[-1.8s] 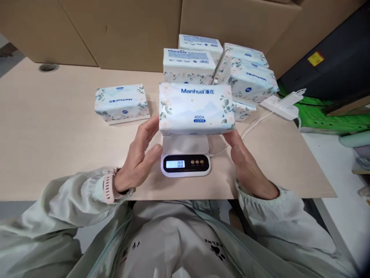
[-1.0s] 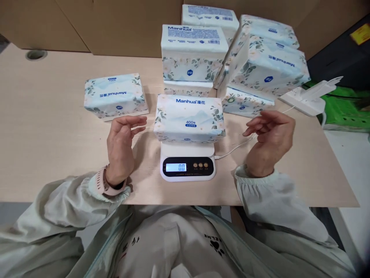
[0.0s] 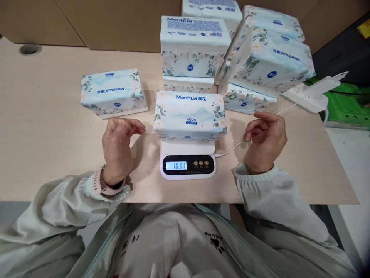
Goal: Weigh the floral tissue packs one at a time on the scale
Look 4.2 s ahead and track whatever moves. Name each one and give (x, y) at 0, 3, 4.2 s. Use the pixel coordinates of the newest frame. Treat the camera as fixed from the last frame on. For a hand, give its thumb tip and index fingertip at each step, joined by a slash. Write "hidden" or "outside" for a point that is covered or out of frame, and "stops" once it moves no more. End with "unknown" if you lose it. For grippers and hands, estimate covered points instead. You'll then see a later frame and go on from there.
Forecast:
left hand: (124, 121)/(129, 135) (131, 110)/(151, 102) (139, 141)/(152, 162)
right hand: (281, 116)/(255, 117) (250, 113)/(234, 103) (273, 116)/(237, 139)

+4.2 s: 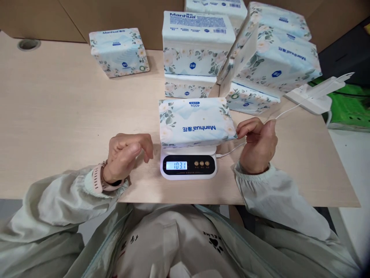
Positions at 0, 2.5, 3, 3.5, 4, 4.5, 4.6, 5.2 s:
floral tissue pack: (197, 121) (93, 24) (117, 13) stops
floral tissue pack: (197, 42) (197, 42) (197, 42) (191, 43) (193, 116) (194, 113) stops
left hand: (140, 140)/(152, 162) (68, 6)/outside (95, 5)/outside (151, 11)/(172, 30) (153, 145)/(160, 121) (136, 119)/(143, 122) (137, 119)/(143, 124) (139, 121)/(145, 120)

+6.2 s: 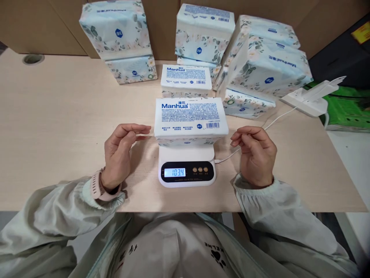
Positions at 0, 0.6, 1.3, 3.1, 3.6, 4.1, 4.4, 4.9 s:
floral tissue pack: (190, 121) (190, 121) (190, 121) (90, 74) (114, 79) stops
floral tissue pack: (186, 80) (186, 80) (186, 80) (186, 80) (186, 80) (184, 85) (184, 77) (187, 122)
left hand: (136, 130)/(143, 129) (133, 129)/(140, 129) (135, 129)/(141, 132) (78, 82)/(84, 82) (102, 64)/(99, 60) unknown
right hand: (240, 134)/(238, 132) (239, 132)/(234, 135) (238, 134)/(238, 130) (140, 107)/(138, 76) (141, 80)/(143, 79) (197, 78)/(208, 69) (215, 93)/(210, 62) (245, 124)/(228, 115)

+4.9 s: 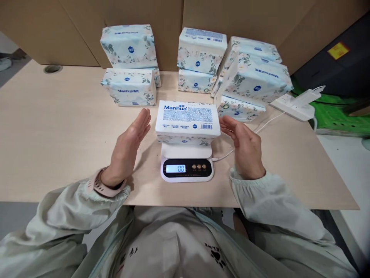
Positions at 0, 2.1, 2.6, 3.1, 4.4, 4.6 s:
floral tissue pack: (187, 122) (120, 55) (123, 52) stops
floral tissue pack: (257, 78) (257, 78) (257, 78) (204, 105) (191, 121) (191, 121)
left hand: (132, 123)/(150, 108) (105, 64)/(115, 64) (200, 48)/(219, 47) unknown
right hand: (237, 123)/(223, 117) (133, 66)/(148, 60) (257, 74)/(244, 56) (242, 144)/(248, 109) (244, 125)/(237, 127) (238, 126)/(236, 123)

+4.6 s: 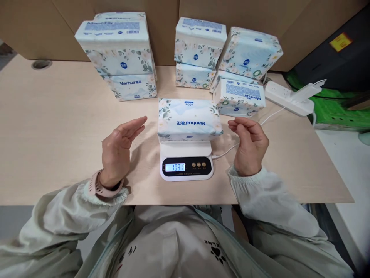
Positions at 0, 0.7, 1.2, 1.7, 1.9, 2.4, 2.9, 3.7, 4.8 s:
floral tissue pack: (190, 119) (123, 88) (125, 99) stops
floral tissue pack: (240, 97) (240, 97) (240, 97) (241, 90) (211, 96) (187, 118) (187, 118) (187, 118) (101, 75)
left hand: (117, 125)/(142, 123) (85, 97)/(108, 92) (134, 86)/(148, 75) (219, 72)/(234, 81) (160, 106)/(182, 100) (117, 119)/(141, 117) (124, 121)/(145, 122) (129, 125)/(149, 123) unknown

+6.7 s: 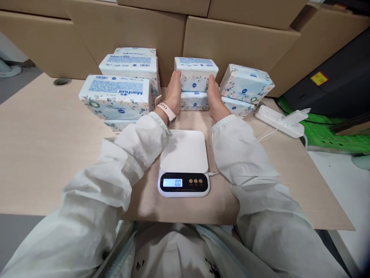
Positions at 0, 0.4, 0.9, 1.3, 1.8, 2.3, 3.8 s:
floral tissue pack: (195, 74) (196, 77) (188, 139) (189, 141) (189, 141) (189, 141) (236, 127)

